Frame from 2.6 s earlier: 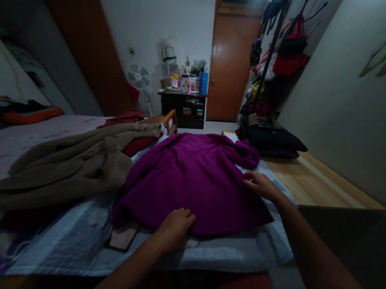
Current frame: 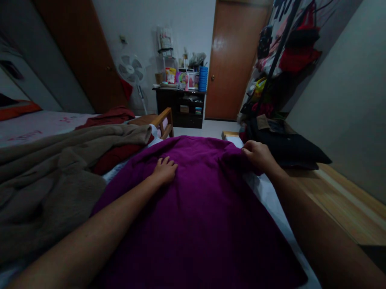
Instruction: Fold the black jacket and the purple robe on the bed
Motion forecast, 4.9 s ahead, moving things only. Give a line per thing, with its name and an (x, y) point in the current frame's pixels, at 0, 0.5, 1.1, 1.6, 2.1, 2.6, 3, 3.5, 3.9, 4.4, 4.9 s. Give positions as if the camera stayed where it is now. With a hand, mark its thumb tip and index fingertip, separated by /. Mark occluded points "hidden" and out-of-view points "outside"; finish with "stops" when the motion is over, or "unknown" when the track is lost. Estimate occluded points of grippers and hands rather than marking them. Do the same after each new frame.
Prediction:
purple robe: (194, 191) (197, 191) (196, 190) (196, 189) (196, 189) (196, 187) (194, 185) (195, 184) (195, 184) (192, 183) (191, 179)
left hand: (176, 173)/(178, 168) (184, 177)/(179, 168) unknown
right hand: (239, 152)/(241, 153) (241, 166)/(238, 152) (262, 146)/(258, 142) (256, 172)/(263, 171) (254, 165)/(251, 165) (220, 158)/(220, 158) (217, 153)/(218, 153) (222, 144)/(223, 147) (217, 148)/(221, 148) (218, 145)/(220, 145) (218, 134)/(219, 132)

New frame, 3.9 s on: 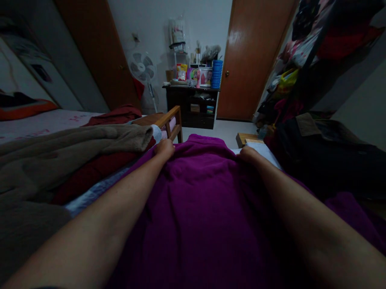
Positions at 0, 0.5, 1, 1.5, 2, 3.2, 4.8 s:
purple robe: (205, 206) (202, 204) (201, 198) (200, 203) (200, 205) (202, 237) (202, 239)
left hand: (175, 146)/(172, 145) (175, 143)/(174, 139) (169, 137)/(170, 133) (184, 152)/(185, 149) (186, 155)/(178, 148) (108, 239)/(125, 230) (81, 140)/(78, 123)
right hand: (236, 157)/(240, 157) (238, 154)/(239, 153) (238, 139)/(239, 136) (221, 154)/(224, 149) (219, 156)/(226, 151) (193, 231)/(194, 211) (194, 232)/(195, 213)

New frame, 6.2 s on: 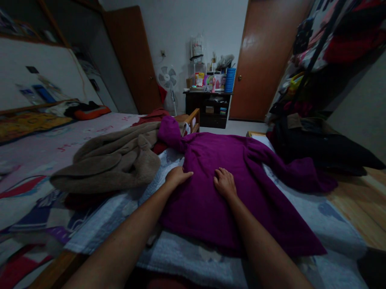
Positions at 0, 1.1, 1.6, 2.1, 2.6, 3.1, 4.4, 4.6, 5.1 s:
left hand: (192, 174)/(186, 174) (180, 158)/(180, 162) (181, 160)/(181, 158) (183, 157)/(184, 151) (186, 141)/(181, 132) (184, 152)/(184, 151) (207, 166)/(205, 159) (210, 175)/(208, 166) (200, 184)/(200, 176)
right hand: (215, 177)/(215, 170) (217, 177)/(218, 171) (217, 177)/(218, 171) (217, 177)/(218, 171) (217, 177)/(218, 171) (217, 177)/(218, 170) (218, 177)/(218, 170) (217, 177)/(217, 170) (233, 191)/(238, 181)

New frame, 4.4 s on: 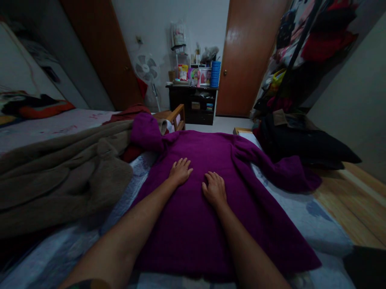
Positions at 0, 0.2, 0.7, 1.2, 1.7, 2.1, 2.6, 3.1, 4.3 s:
left hand: (192, 169)/(190, 162) (196, 180)/(193, 169) (184, 193)/(184, 183) (202, 263)/(203, 245) (199, 266)/(202, 260) (196, 268)/(204, 270) (205, 285)/(206, 264) (207, 274)/(209, 263) (204, 271)/(212, 267)
right hand: (204, 182)/(205, 174) (203, 183)/(204, 174) (222, 198)/(226, 185) (219, 232)/(214, 217) (218, 235)/(213, 220) (218, 235)/(213, 219) (236, 235)/(229, 222) (290, 219)/(282, 221) (306, 219)/(293, 209)

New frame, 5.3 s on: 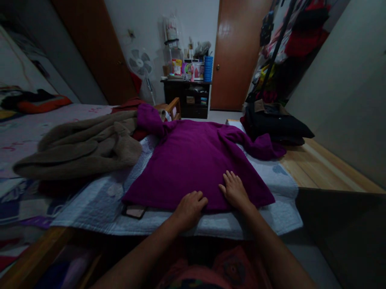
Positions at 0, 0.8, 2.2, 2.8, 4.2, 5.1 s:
left hand: (198, 210)/(204, 208) (188, 190)/(188, 179) (145, 181)/(145, 173) (142, 184)/(147, 177) (198, 198)/(199, 183) (198, 204)/(198, 189)
right hand: (220, 185)/(223, 174) (202, 179)/(204, 168) (203, 179)/(204, 169) (203, 178)/(205, 169) (205, 205)/(201, 189) (203, 170)/(206, 161)

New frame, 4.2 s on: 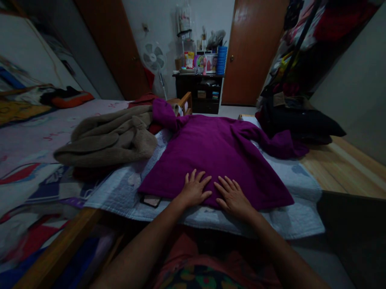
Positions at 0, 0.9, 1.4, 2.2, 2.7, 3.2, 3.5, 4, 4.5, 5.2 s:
left hand: (210, 193)/(211, 178) (211, 199)/(211, 184) (203, 158)/(196, 152) (202, 158)/(200, 150) (208, 146)/(208, 142) (221, 134)/(220, 130) (222, 135)/(222, 132) (236, 140)/(234, 133) (238, 147)/(238, 137) (238, 147)/(242, 136)
right hand: (217, 200)/(214, 184) (215, 165)/(218, 156) (217, 165)/(220, 156) (215, 146)/(218, 141) (218, 144)/(222, 139) (224, 143)/(229, 139) (227, 141)/(226, 137) (242, 127)/(252, 120) (254, 118)/(253, 118) (251, 127)/(249, 128)

